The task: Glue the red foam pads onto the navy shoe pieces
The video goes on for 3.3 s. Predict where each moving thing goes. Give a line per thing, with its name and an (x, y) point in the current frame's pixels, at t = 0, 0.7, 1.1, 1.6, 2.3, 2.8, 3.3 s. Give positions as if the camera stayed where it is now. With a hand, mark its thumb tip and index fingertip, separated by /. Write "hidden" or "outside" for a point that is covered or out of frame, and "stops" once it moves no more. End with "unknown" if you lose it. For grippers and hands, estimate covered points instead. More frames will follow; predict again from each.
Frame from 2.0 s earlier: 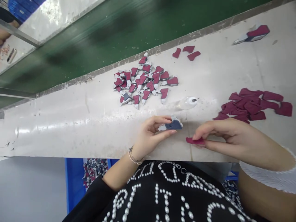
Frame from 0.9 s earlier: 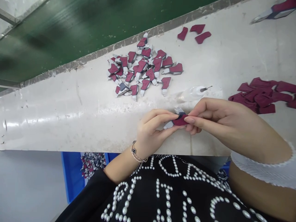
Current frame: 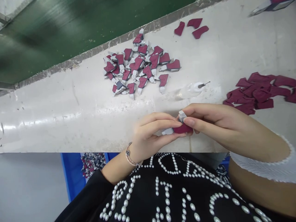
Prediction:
navy and grey shoe piece: (178, 125) (174, 122) (175, 126) (172, 127) (168, 119) (127, 98) hidden
red foam pad: (182, 129) (176, 125) (175, 131) (173, 131) (143, 109) (129, 100) hidden
clear glue bottle: (191, 91) (191, 91) (191, 91) (191, 91) (191, 91) (184, 89) hidden
bunch of red-padded shoe pieces: (140, 65) (140, 65) (140, 65) (140, 65) (140, 65) (140, 65) (136, 72)
left hand: (187, 138)/(184, 126) (180, 133)/(175, 122) (182, 135)/(172, 132) (185, 137)/(175, 129) (178, 127)/(175, 123) (133, 100)/(129, 103) (143, 107)/(119, 66)
right hand: (180, 120)/(183, 129) (179, 124)/(171, 119) (184, 132)/(164, 123) (182, 130)/(162, 124) (175, 124)/(167, 114) (177, 90)/(178, 82) (181, 96)/(187, 64)

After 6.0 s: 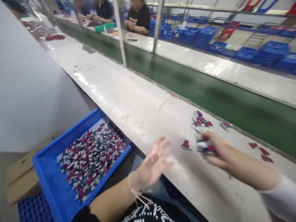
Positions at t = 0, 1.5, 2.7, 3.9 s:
bunch of red-padded shoe pieces: (206, 142) (200, 139) (222, 156) (218, 141)
left hand: (153, 145)/(162, 137) (110, 147)/(107, 140) (103, 149)/(98, 146) (205, 143)/(201, 134)
right hand: (201, 151)/(196, 139) (197, 130)/(196, 127) (221, 163)/(228, 144) (208, 144)/(207, 141)

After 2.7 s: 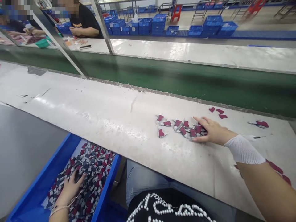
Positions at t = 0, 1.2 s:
bunch of red-padded shoe pieces: (191, 129) (175, 122)
left hand: (88, 172)/(82, 172) (173, 126)/(169, 119)
right hand: (193, 135)/(195, 117) (177, 125)/(177, 122)

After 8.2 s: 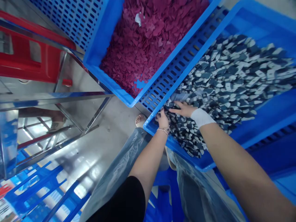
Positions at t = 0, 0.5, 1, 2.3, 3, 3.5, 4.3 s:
left hand: (163, 107)/(161, 108) (184, 122)/(183, 113) (173, 125)/(169, 112) (169, 124)/(168, 119) (166, 125)/(168, 121) (169, 118)/(172, 114) (159, 126)/(162, 119)
right hand: (173, 109)/(174, 105) (206, 115)/(207, 109) (160, 110)/(161, 105) (175, 123)/(176, 118) (161, 135)/(160, 129) unknown

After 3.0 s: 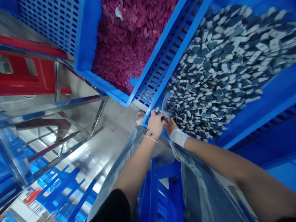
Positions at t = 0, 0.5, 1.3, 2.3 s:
bunch of navy and grey shoe pieces: (163, 116) (169, 113) hidden hidden
left hand: (164, 119)/(166, 115) (167, 112)/(169, 107) (158, 121)/(161, 113) (169, 112)/(166, 108)

